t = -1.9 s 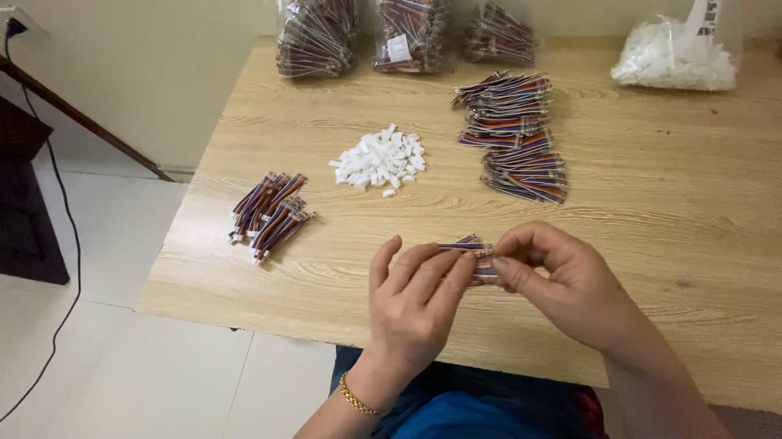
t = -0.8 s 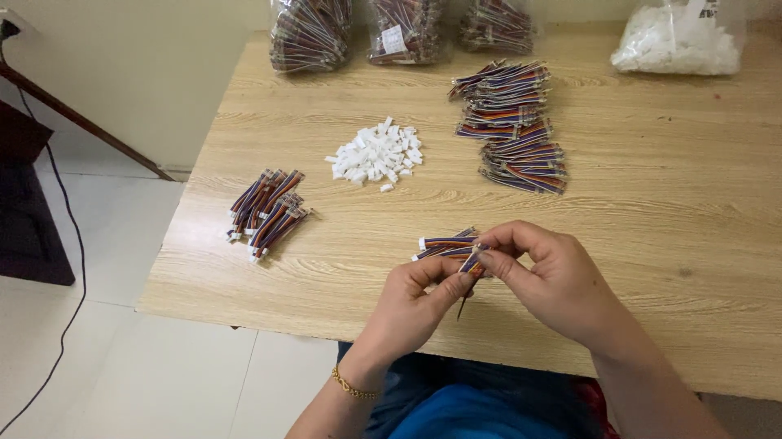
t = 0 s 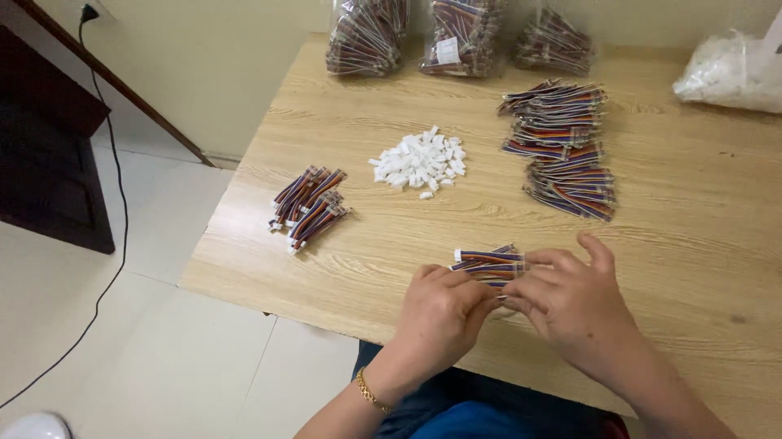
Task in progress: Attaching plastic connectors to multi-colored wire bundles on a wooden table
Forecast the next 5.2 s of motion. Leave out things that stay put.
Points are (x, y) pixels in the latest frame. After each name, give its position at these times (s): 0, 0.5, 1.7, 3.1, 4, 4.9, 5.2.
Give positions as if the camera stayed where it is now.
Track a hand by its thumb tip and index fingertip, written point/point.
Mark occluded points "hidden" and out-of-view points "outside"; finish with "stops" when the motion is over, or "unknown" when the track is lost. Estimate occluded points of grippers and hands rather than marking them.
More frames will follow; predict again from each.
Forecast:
multi-colored ribbon wire: (501, 296) (492, 286) (508, 271) (512, 287) (511, 283) stops
white plastic connector: (426, 195) (426, 195) (465, 251) (470, 270) (478, 274) stops
left hand: (500, 294)/(491, 301) (483, 280)/(475, 287) (464, 257)/(464, 244) (459, 272)/(467, 257) (470, 277)/(476, 258) stops
right hand: (506, 298)/(510, 295) (496, 296)/(490, 288) (503, 269)/(499, 279) (507, 283)/(508, 300) (503, 284)/(505, 299) (506, 282)/(509, 297) (504, 282)/(512, 297)

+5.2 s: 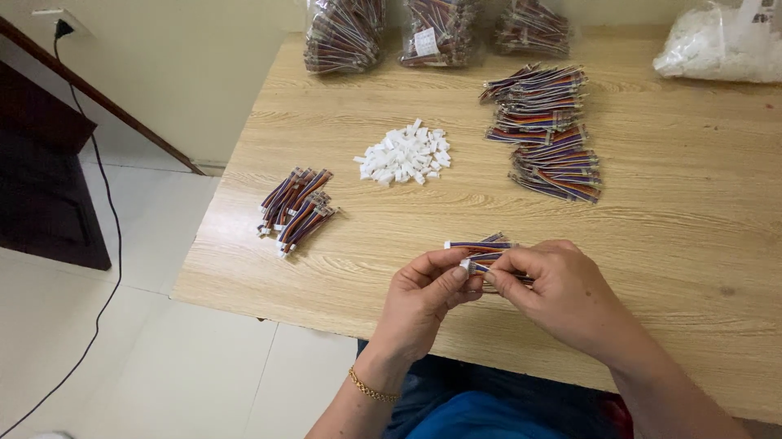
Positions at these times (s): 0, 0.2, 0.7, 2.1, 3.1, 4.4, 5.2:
multi-colored ribbon wire: (497, 270) (498, 269) (497, 269) (493, 269) (500, 273) (501, 273) (491, 250)
white plastic connector: (466, 265) (468, 262) (466, 262) (466, 262) (475, 271) (473, 270) (453, 246)
left hand: (462, 271)/(465, 254) (467, 270)/(468, 253) (465, 269)/(466, 251) (465, 270)/(468, 253) (474, 282)/(478, 265) (473, 277)/(479, 261) (437, 246)/(450, 235)
right hand: (491, 273)/(499, 287) (496, 273)/(500, 284) (489, 273)/(496, 286) (490, 276)/(494, 274) (495, 274)/(501, 276) (493, 274)/(497, 278) (515, 257)/(519, 279)

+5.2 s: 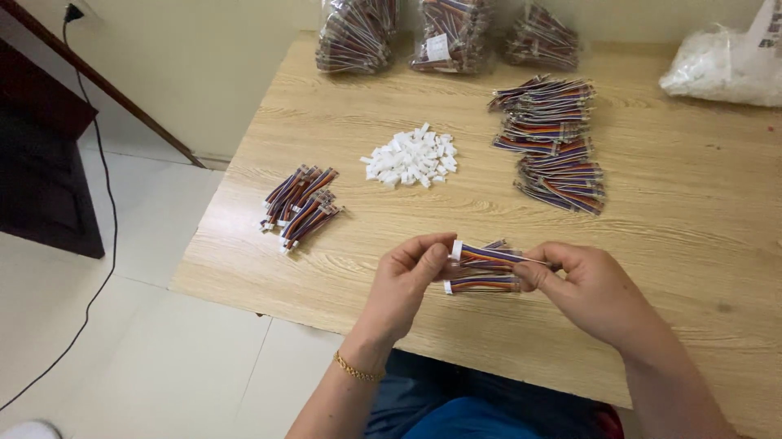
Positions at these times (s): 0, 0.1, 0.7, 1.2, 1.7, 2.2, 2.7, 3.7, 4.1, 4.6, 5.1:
multi-colored ribbon wire: (495, 256) (494, 256) (496, 248) (500, 262) (496, 271) (496, 274) (496, 270) (497, 270) (497, 269) (489, 265) hidden
white plastic connector: (457, 250) (456, 248) (467, 236) (472, 254) (472, 263) (467, 270) (468, 272) (472, 275) (472, 273) (462, 266) hidden
small bunch of wires with connectors: (483, 277) (483, 277) (483, 277) (483, 277) (483, 277) (483, 277) (483, 277) (483, 277) (483, 277) (469, 282) (437, 258)
left hand: (442, 249)/(454, 239) (449, 259)/(462, 254) (459, 262)/(460, 270) (456, 261)/(454, 256) (468, 268)/(472, 254) (465, 274)/(474, 259) (467, 277)/(473, 261) (470, 283)/(472, 265) (472, 279)/(475, 262) (459, 269)/(465, 258) (438, 266)/(449, 253)
right hand: (519, 264)/(522, 286) (520, 266)/(517, 281) (523, 255)/(529, 226) (489, 273)/(497, 281) (489, 287)/(499, 295) (494, 295)/(494, 299) (496, 287)/(501, 289) (492, 284)/(500, 287) (488, 274)/(498, 286) (521, 272)/(517, 265) (534, 298)/(529, 290)

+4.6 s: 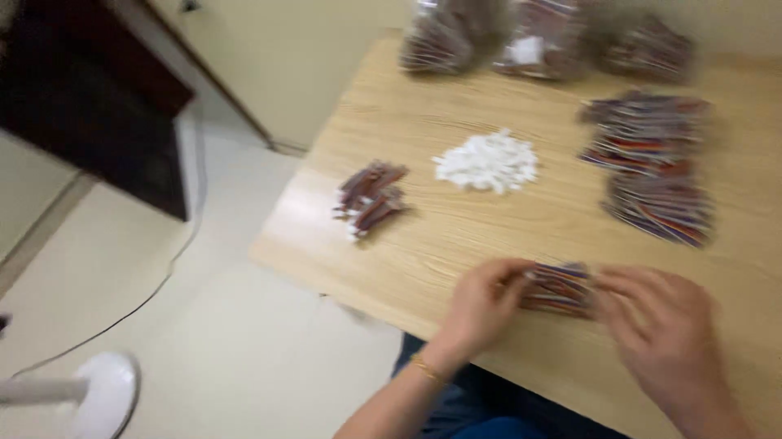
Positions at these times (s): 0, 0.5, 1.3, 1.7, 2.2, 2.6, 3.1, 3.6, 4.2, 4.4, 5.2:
small bunch of wires with connectors: (557, 294) (524, 264) (425, 195) (416, 200) (419, 205) (419, 208) (407, 210) (399, 170) (398, 176) hidden hidden
pile of wires with connectors: (370, 199) (370, 199) (370, 199) (365, 187) (365, 191) (369, 187) (376, 193) (373, 160) stops
pile of white connectors: (487, 162) (487, 162) (487, 162) (487, 162) (487, 162) (487, 162) (487, 162) (487, 162) (501, 154) (518, 164) (513, 186)
ribbon wire with white connector: hidden hidden hidden hidden hidden hidden hidden hidden (414, 184) (429, 204) (430, 217)
left hand: (528, 279)/(534, 269) (504, 273)/(519, 261) (429, 232)/(432, 209) (434, 207)/(429, 182) (390, 185)/(415, 168) (407, 182)/(425, 179) (399, 215)/(376, 176) (414, 184)/(397, 155) (511, 143)/(477, 129) (536, 184)/(503, 162) (432, 220)/(432, 209)
right hand: (599, 294)/(596, 286) (605, 325)/(600, 315) (695, 269)/(705, 251) (692, 251)/(703, 238) (699, 250)/(703, 240) (705, 250)/(701, 242) stops

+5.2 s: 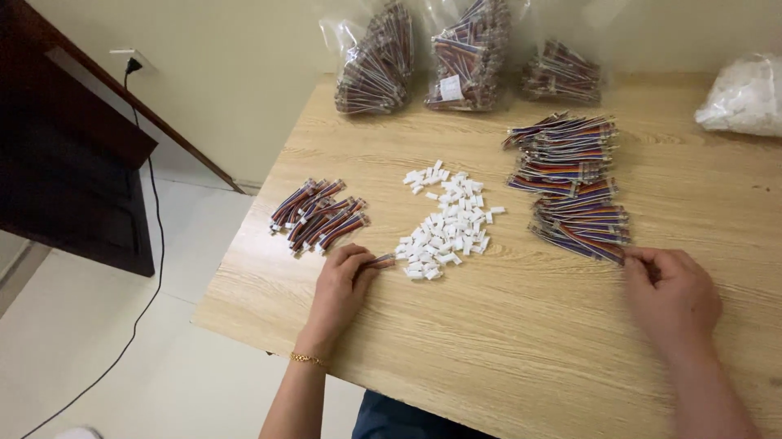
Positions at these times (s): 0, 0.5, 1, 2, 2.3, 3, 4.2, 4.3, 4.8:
ribbon wire with white connector: (374, 263) (345, 239) stops
multi-colored ribbon wire: hidden (583, 252) (586, 248) (515, 339) (511, 342) (518, 342) (492, 393) (501, 388) (508, 383)
left hand: (374, 267)/(373, 256) (365, 261)/(360, 242) (435, 338)/(435, 311) (511, 351)/(514, 338) (507, 352)/(511, 351) (482, 350)/(487, 359) (464, 392)/(461, 385) (435, 326)/(437, 326) (421, 274)/(414, 279)
right hand: (635, 264)/(630, 256) (616, 266)/(625, 256) (619, 262)/(622, 257) (536, 329)/(523, 316) (523, 331)/(519, 303) (553, 326)/(555, 296) (493, 393)/(486, 391) (492, 388)/(494, 391) (502, 382)/(497, 389)

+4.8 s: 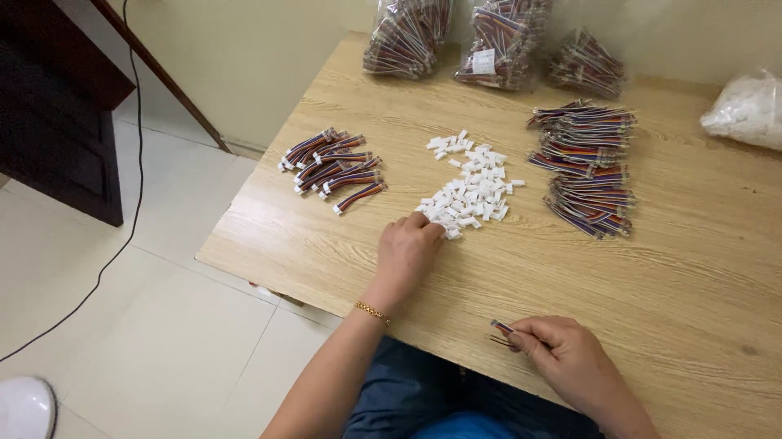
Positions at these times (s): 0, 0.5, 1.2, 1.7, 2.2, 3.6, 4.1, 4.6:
multi-colored ribbon wire: (517, 338) (513, 321) stops
white plastic connector: hidden (452, 264) (466, 286) (468, 288) (474, 294) (483, 302) stops
left hand: (439, 235)/(431, 240) (460, 275)/(458, 249) (465, 294)/(470, 274) (458, 285)/(470, 280) (468, 302)/(468, 284) (481, 309)/(479, 294) (482, 314)/(480, 299) (485, 319)/(484, 299)
right hand: (514, 335)/(506, 342) (505, 319)/(499, 325) (511, 324)/(506, 336) (505, 321)/(500, 333) (506, 321)/(507, 340) (510, 320)/(513, 328) stops

